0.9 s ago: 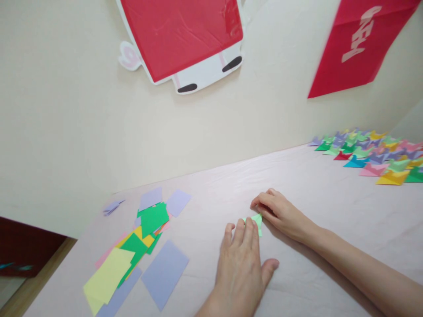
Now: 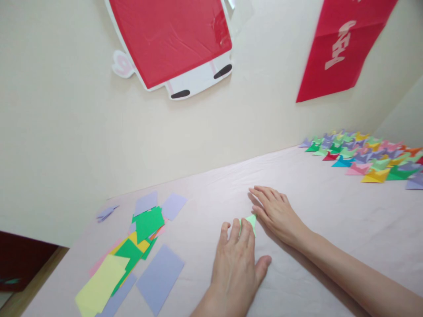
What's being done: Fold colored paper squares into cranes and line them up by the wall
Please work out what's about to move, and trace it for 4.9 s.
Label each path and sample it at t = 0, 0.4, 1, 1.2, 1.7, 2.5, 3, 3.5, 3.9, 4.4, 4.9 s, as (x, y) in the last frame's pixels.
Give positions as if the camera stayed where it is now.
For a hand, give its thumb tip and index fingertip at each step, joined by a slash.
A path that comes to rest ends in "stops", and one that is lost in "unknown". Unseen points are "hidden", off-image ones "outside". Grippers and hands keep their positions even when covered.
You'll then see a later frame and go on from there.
light green folded paper: (250, 223) (246, 227) (245, 226) (246, 225) (243, 227) (241, 231) (235, 238) (245, 239) (245, 240) (243, 238) (248, 239)
left hand: (269, 253)/(251, 224) (267, 263)/(244, 231) (279, 268)/(252, 228) (278, 264)/(253, 227) (270, 268)/(247, 234) (261, 283)/(241, 241) (240, 262)/(230, 227) (241, 256)/(243, 231) (243, 256)/(250, 240) (243, 246)/(246, 246) (239, 234)/(245, 240)
right hand: (254, 207)/(247, 193) (248, 211)/(240, 197) (247, 213)/(243, 194) (248, 215)/(245, 196) (256, 205)/(247, 193) (252, 215)/(241, 202) (246, 224)/(247, 230) (240, 220)/(236, 223) (258, 238)/(248, 244) (247, 234)/(249, 242) (250, 228)/(252, 235)

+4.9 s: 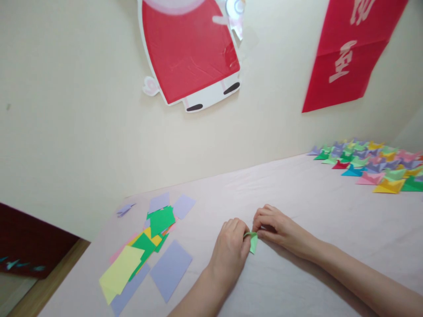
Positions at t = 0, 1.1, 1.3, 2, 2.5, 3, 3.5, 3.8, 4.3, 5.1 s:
light green folded paper: (252, 240) (250, 240) (250, 240) (250, 240) (247, 240) (251, 241) (248, 240) (247, 237) (249, 239) (245, 225)
left hand: (244, 236)/(249, 241) (247, 234)/(247, 239) (247, 234)/(248, 238) (245, 235)/(249, 239) (243, 231)/(249, 235) (245, 233)/(248, 236) (244, 231)/(249, 237) (243, 228)/(250, 231) (246, 226)/(248, 234) (244, 233)/(241, 215)
right hand: (255, 230)/(257, 237) (253, 232)/(255, 238) (253, 233)/(254, 237) (253, 232)/(256, 236) (254, 233)/(251, 233) (253, 230)/(256, 236) (252, 231)/(253, 235) (248, 229)/(251, 233) (249, 230)/(251, 233) (253, 221)/(253, 226)

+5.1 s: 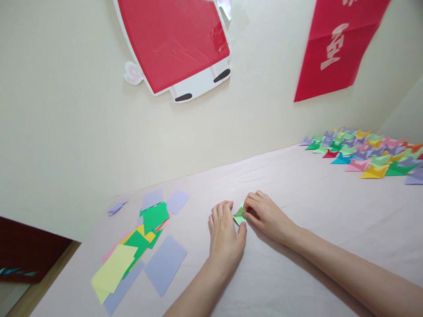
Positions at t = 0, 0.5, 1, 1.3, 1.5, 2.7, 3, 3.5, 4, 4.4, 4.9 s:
left hand: (238, 224)/(236, 206) (238, 222)/(235, 206) (245, 236)/(248, 220) (253, 243)/(247, 224) (250, 246)/(246, 224) (270, 248)/(248, 217) (270, 250)/(249, 218) (270, 250)/(249, 218) (271, 249)/(249, 217) (268, 258)/(247, 223) (274, 250)/(251, 216)
right hand: (247, 212)/(247, 217) (246, 214)/(248, 218) (247, 213)/(248, 219) (244, 213)/(237, 212) (243, 213)/(238, 216) (243, 204)/(240, 208) (245, 204)/(240, 209) (244, 204)/(243, 193) (245, 202)/(243, 189) stops

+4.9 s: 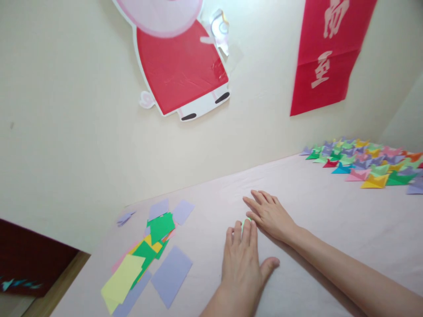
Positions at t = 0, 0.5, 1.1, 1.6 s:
left hand: (278, 261)/(254, 226) (266, 274)/(246, 239) (250, 231)/(247, 222) (246, 226)/(248, 222)
right hand: (249, 211)/(244, 199) (249, 210)/(245, 199) (254, 210)/(244, 206) (257, 224)/(250, 225)

